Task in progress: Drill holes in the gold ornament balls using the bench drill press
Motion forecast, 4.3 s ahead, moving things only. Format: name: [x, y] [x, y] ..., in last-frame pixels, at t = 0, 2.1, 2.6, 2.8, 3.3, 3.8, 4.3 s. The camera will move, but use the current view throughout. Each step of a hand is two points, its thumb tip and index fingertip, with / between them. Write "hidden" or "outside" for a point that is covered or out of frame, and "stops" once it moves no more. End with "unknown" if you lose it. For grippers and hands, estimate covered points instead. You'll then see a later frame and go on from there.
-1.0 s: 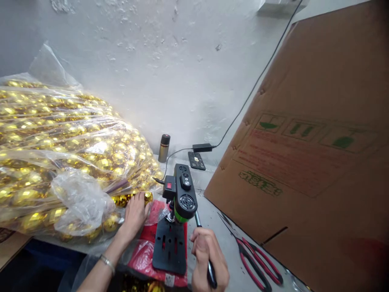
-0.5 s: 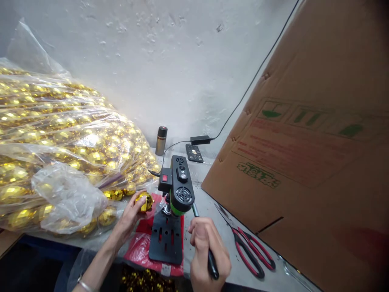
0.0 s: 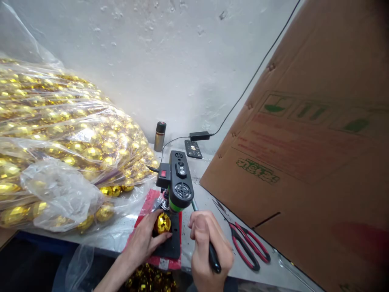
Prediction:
drill press feed lever with black grip: [206, 238] hidden [196, 237] [196, 237] [196, 239] [187, 241] [201, 239]
gold faceted ornament ball: [162, 222] [169, 227] [169, 226] [169, 227] [169, 226] [169, 225] [161, 255]
left hand: [166, 232]/[163, 213] [170, 237]/[171, 221] [171, 236]/[170, 221] [172, 236]/[170, 221] [169, 234]/[170, 217] [172, 234]/[170, 216] [148, 225]/[149, 207]

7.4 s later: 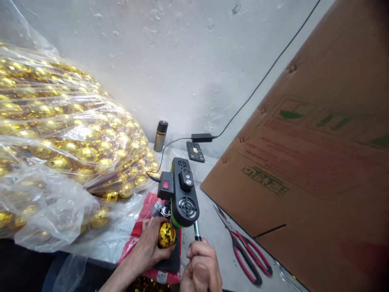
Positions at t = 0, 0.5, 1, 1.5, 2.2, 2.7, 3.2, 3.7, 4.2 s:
drill press feed lever with black grip: [201, 254] [189, 253] [216, 259] [207, 259] [221, 260] [217, 262] stops
gold faceted ornament ball: [167, 234] [167, 235] [158, 259] hidden hidden hidden hidden hidden hidden
gold faceted ornament ball: [126, 191] [126, 191] [126, 191] [131, 188] [158, 225] [162, 230] [161, 229] [167, 231] [168, 232]
left hand: [170, 246]/[167, 230] [168, 246]/[167, 228] [161, 272]/[161, 235] [134, 190]/[132, 185] [162, 228]/[158, 212] [163, 239]/[161, 217] [161, 238]/[161, 216] [167, 241]/[167, 220] [169, 239]/[167, 223]
right hand: [202, 261]/[184, 270] [187, 262]/[175, 264] [211, 233]/[196, 257] [203, 244]/[192, 269] [214, 230]/[201, 265] [215, 234]/[197, 256] [212, 236]/[196, 260] [211, 237]/[196, 264] [209, 237]/[196, 265]

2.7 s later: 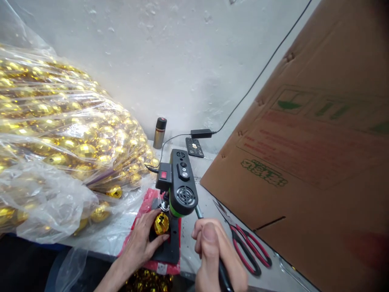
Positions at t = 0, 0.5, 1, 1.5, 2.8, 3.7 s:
drill press feed lever with black grip: [212, 249] [212, 250] [211, 249] [211, 249] [199, 246] [198, 247]
left hand: [163, 233]/[161, 212] [161, 232]/[161, 211] [167, 235]/[168, 215] stops
right hand: [210, 223]/[193, 245] [208, 225]/[192, 248] [207, 225]/[192, 251] [205, 226]/[192, 253] [201, 244]/[184, 266] [196, 248]/[184, 261]

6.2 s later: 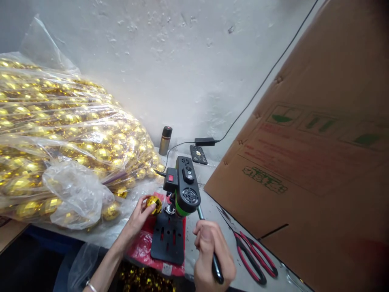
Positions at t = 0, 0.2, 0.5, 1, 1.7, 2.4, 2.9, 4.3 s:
drill press feed lever with black grip: [209, 243] [211, 242] [210, 243] [210, 244] [203, 244] [202, 247] [206, 243] [205, 241]
gold faceted ornament ball: [154, 205] [159, 219] [166, 225] [170, 230] [171, 230] [171, 231] [171, 230] hidden
gold faceted ornament ball: [120, 193] [120, 193] [120, 193] [120, 193] [120, 193] [120, 193] [120, 193] [131, 191]
left hand: [157, 202]/[152, 197] [163, 220]/[159, 208] [168, 235]/[166, 215] [173, 239]/[172, 219] [173, 242]/[172, 222] [173, 242]/[173, 222] [174, 244]/[173, 221] [134, 196]/[135, 186]
right hand: [203, 227]/[196, 248] [203, 226]/[194, 243] [204, 227]/[195, 244] [204, 227]/[196, 245] [200, 242]/[187, 249] [200, 242]/[187, 252] [209, 229]/[193, 248] [206, 226]/[190, 244]

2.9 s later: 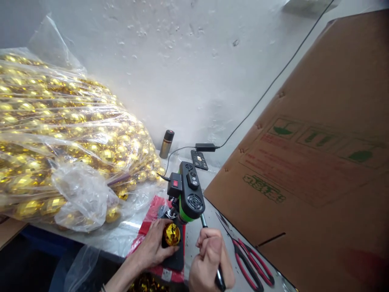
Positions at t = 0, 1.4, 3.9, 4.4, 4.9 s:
gold faceted ornament ball: [123, 195] [134, 193] [174, 232] stops
left hand: [174, 248]/[173, 225] [135, 198]/[137, 188] [173, 245]/[172, 232] [174, 246]/[173, 232] [173, 246]/[175, 226]

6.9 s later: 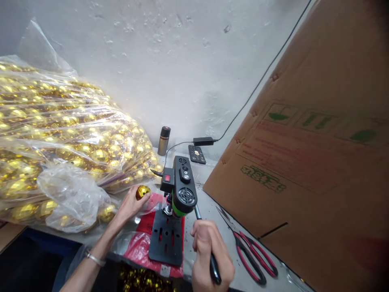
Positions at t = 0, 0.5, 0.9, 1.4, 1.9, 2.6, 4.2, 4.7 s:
gold faceted ornament ball: [143, 193] [165, 230] [167, 233] [169, 232] [170, 232] [171, 232] hidden hidden
left hand: [147, 193]/[144, 188] [166, 239]/[165, 218] [167, 243]/[169, 221] [173, 242]/[171, 225] [172, 242]/[171, 227] [173, 242]/[173, 225] [152, 251]/[155, 229] unknown
right hand: [199, 227]/[191, 246] [200, 229]/[191, 245] [200, 230]/[190, 245] [200, 234]/[189, 254] [200, 241]/[185, 255] [198, 244]/[186, 257] unknown

